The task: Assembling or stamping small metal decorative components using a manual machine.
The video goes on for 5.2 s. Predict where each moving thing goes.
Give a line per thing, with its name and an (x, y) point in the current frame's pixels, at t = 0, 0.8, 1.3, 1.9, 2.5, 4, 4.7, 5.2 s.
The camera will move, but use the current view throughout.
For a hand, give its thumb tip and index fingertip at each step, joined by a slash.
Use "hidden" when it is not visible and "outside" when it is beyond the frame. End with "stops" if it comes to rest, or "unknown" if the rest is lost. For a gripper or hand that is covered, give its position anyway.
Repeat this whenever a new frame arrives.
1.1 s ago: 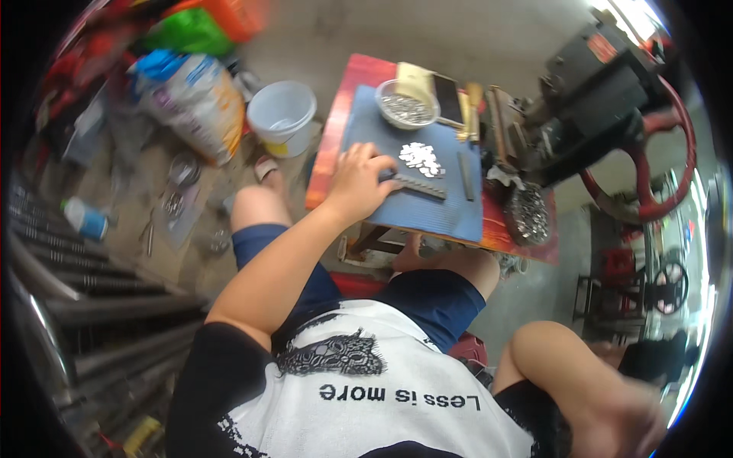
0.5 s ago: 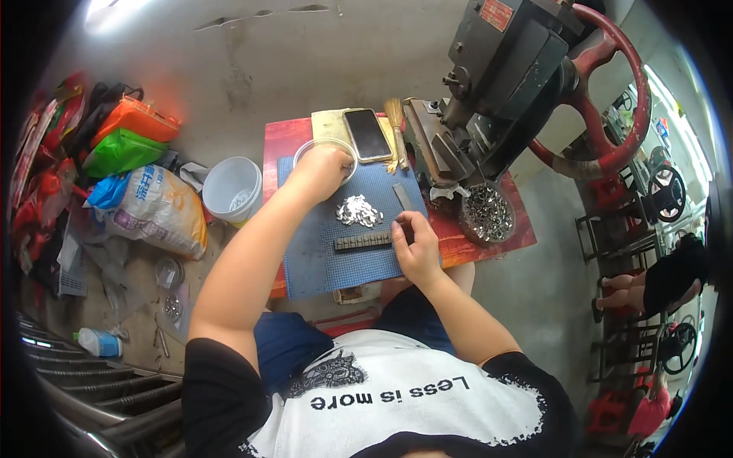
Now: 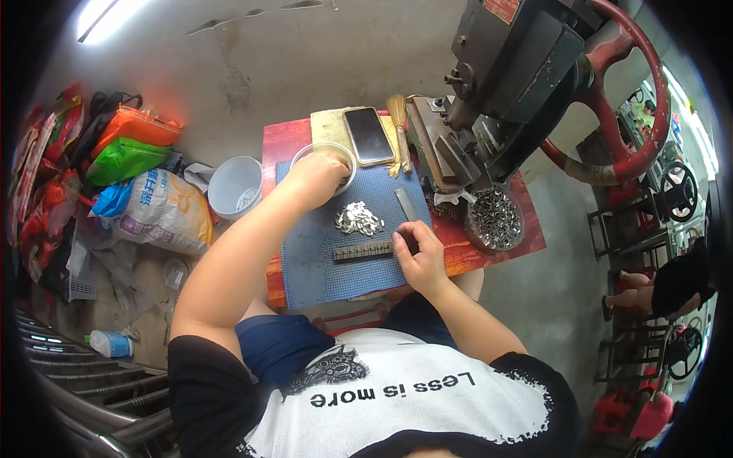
dark slotted metal jig bar: (365, 250) (365, 252) (365, 252) (365, 252) (365, 252) (348, 252) (353, 249) (354, 249)
pinch of small silver metal parts: hidden hidden (329, 159) (325, 157) (321, 160) (341, 247) (356, 245) (357, 243)
left hand: (337, 183)/(342, 179) (318, 176)/(317, 175) (324, 174)/(326, 167) (327, 171)/(331, 162) (326, 166)/(324, 161) (346, 258)/(334, 246) unknown
right hand: (397, 236)/(400, 232) (383, 165)/(382, 157) (332, 166)/(338, 164) (325, 164)/(335, 166) (323, 160)/(330, 160) (345, 248)/(347, 240) (359, 248)/(359, 238) (360, 244)/(364, 235)

